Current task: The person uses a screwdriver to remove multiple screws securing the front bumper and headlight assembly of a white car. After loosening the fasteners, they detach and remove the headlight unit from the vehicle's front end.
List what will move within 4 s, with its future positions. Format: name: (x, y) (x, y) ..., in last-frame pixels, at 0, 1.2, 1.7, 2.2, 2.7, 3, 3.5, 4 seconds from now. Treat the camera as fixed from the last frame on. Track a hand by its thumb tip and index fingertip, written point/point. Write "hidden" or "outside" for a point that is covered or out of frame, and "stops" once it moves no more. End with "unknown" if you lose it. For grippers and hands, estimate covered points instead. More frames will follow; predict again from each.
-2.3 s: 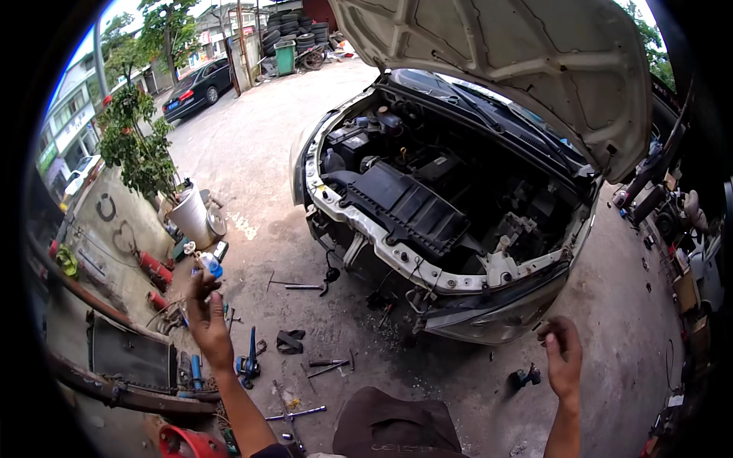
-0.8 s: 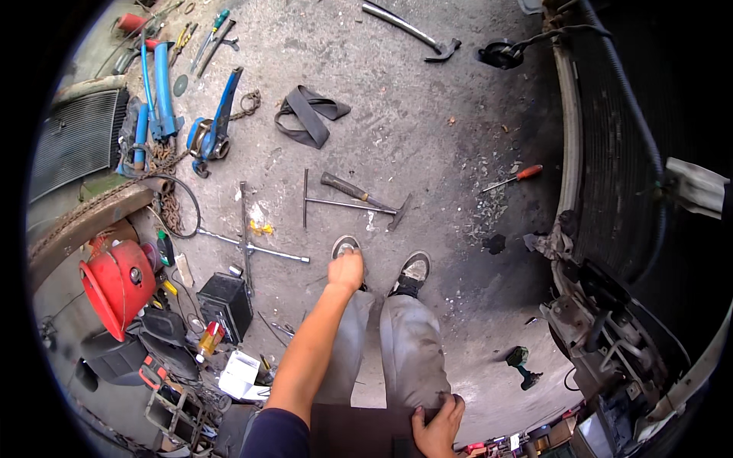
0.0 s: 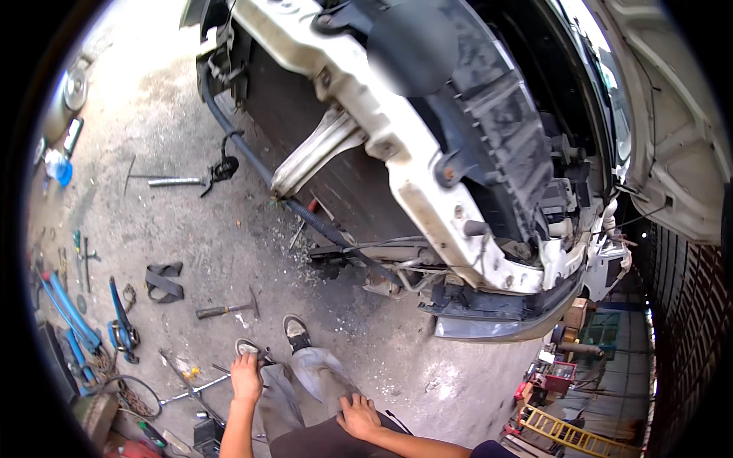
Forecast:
metal T-handle socket wrench: (229, 373) (569, 369) (574, 368) (551, 362) (540, 363) (531, 358) (529, 358) (523, 388)
left hand: (260, 363)/(256, 360) (539, 372)/(534, 363) (539, 345)/(528, 343) (478, 318)/(453, 298) (457, 315)/(431, 294) (427, 320)/(411, 302) (416, 333)/(411, 318) (440, 341)/(442, 329)
right hand: (338, 415)/(346, 400) (573, 365)/(560, 367) (584, 383)/(569, 375) (583, 387)/(567, 379) (583, 386)/(565, 378) (582, 385)/(563, 377) (577, 384)/(561, 375) (567, 403)/(552, 398)

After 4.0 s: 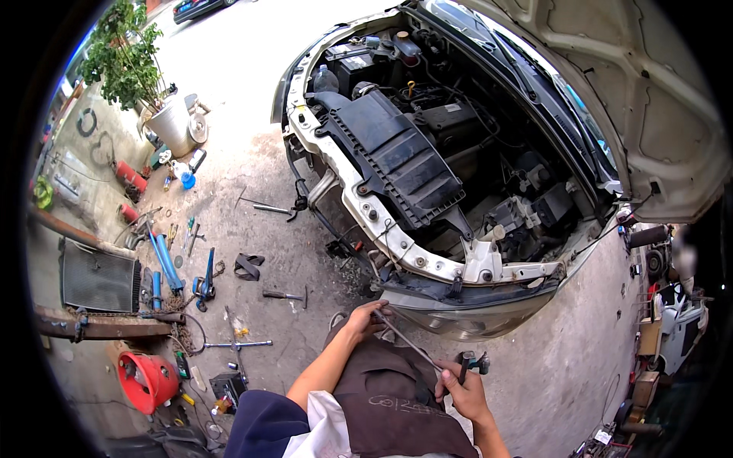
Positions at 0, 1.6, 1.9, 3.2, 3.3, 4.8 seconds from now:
metal T-handle socket wrench: (412, 345) (438, 326) (438, 327) (448, 227) (449, 228) (429, 226)
left hand: (378, 305)/(387, 302) (374, 298)/(382, 300) (373, 300)/(380, 302) (369, 223)/(380, 224) (365, 219)/(377, 220) (412, 167)/(416, 189)
right hand: (445, 372)/(435, 364) (463, 350)/(452, 349) (462, 352)/(450, 350) (476, 205)/(468, 216) (477, 206)/(469, 217) (429, 231)/(428, 235)

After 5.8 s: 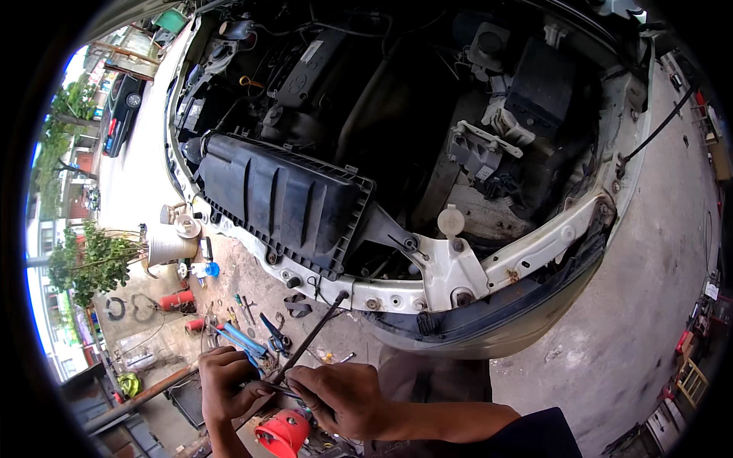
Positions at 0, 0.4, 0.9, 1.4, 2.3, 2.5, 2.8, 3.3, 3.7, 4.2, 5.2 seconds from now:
metal T-handle socket wrench: (307, 342) (319, 324) (311, 335) (302, 347) (295, 337) (284, 339) (305, 341) (306, 334) (310, 333) (312, 320) (291, 363)
left hand: (280, 393)/(249, 380) (277, 405)/(290, 412) (299, 386)/(333, 387) (353, 362)/(363, 330) (248, 372)/(284, 394) (263, 398)/(278, 394) (277, 396)/(282, 373) (331, 364)/(348, 365) (350, 293)/(345, 272) (371, 320)/(384, 304) (419, 251)/(421, 253)
right hand: (294, 383)/(291, 367) (219, 332)/(219, 320) (206, 352)/(214, 331) (294, 377)/(304, 348) (201, 222)/(241, 224) (186, 203)/(208, 213) (266, 233)/(265, 252) (236, 292)/(243, 299) (255, 347)/(254, 339) (241, 302)/(248, 292) (239, 337)/(248, 328)

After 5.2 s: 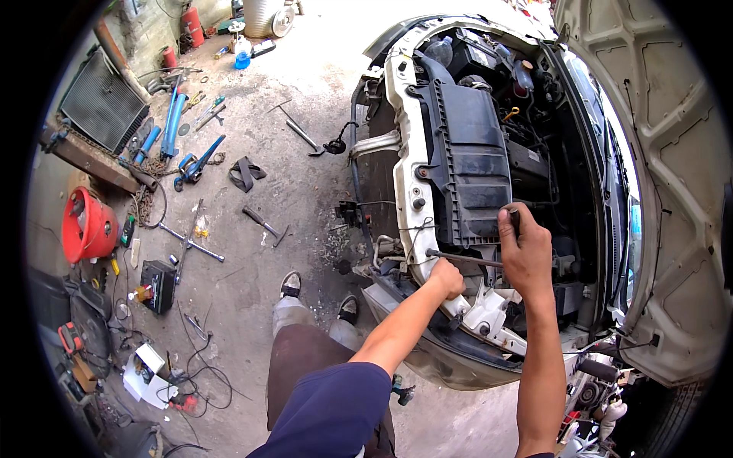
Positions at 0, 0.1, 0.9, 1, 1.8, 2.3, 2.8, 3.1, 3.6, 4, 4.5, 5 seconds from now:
metal T-handle socket wrench: (474, 260) (473, 259) (474, 252) (476, 250) (473, 238) (476, 232) (474, 224) (475, 222) (488, 227) (501, 248) (484, 254) (499, 255)
left hand: (460, 284)/(449, 285) (460, 285)/(450, 286) (464, 287)/(455, 288) (465, 288)/(456, 290) (466, 295)/(460, 297) (464, 292)/(454, 295) (464, 292)/(452, 294) (464, 292)/(452, 295) (460, 290)/(447, 291) (446, 292)/(451, 285) (410, 230)/(415, 224) (522, 199)/(507, 195)
right hand: (504, 213)/(507, 219) (505, 208)/(509, 215) (514, 194)/(517, 205) (515, 195)/(516, 208) (515, 194)/(516, 208) (509, 193)/(516, 206) (499, 188)/(508, 197) (501, 187)/(509, 195) (511, 187)/(518, 202) (527, 210)/(533, 225) (505, 201)/(513, 217) (539, 214)/(527, 215)

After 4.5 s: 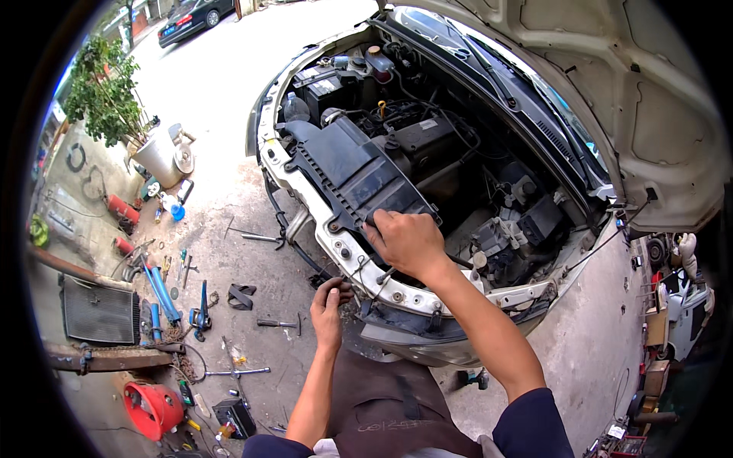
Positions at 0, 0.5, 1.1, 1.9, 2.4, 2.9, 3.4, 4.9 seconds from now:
metal T-handle socket wrench: (383, 278) (395, 271) (411, 260) (395, 265) (417, 273) (389, 275) (391, 276) (393, 252)
left hand: (335, 289)/(340, 279) (381, 216)/(372, 220) (403, 227)/(381, 225) (406, 283)/(406, 304) (424, 283)/(433, 290) (402, 277)/(384, 258) (386, 262)/(388, 250) (403, 246)/(400, 222)
right hand: (370, 228)/(390, 231) (397, 220)/(397, 223) (449, 248)/(441, 250) (360, 216)/(358, 229) (387, 243)/(389, 231) (410, 286)/(417, 266) (407, 284)/(413, 278) (398, 261)/(402, 261)

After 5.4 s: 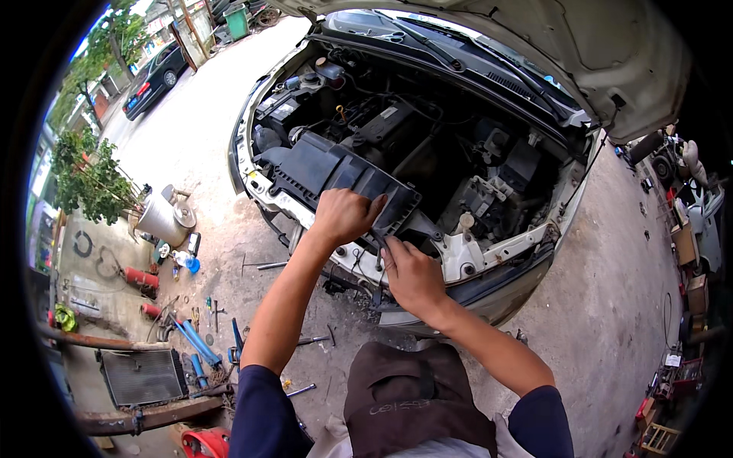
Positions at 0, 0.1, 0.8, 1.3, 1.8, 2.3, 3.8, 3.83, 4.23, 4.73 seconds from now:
metal T-handle socket wrench: (379, 246) (378, 248) (384, 254) (381, 263) (381, 260) (379, 260) (384, 252) (388, 250) (536, 243) (606, 233)
left hand: (383, 198)/(355, 217) (381, 199)/(357, 218) (376, 208)/(357, 232) (374, 213)/(358, 237) (373, 211)/(357, 233) (375, 210)/(354, 232) (373, 205)/(353, 230) (377, 204)/(354, 230) (551, 217)/(541, 202) (356, 308)/(359, 307)
right hand: (387, 256)/(390, 242) (384, 256)/(388, 242) (397, 255)/(395, 238) (398, 261)/(394, 246) (398, 259)/(394, 244) (397, 256)/(394, 242) (390, 253)/(392, 246) (392, 253)/(393, 246) (535, 260)/(535, 252) (642, 229)/(639, 232)

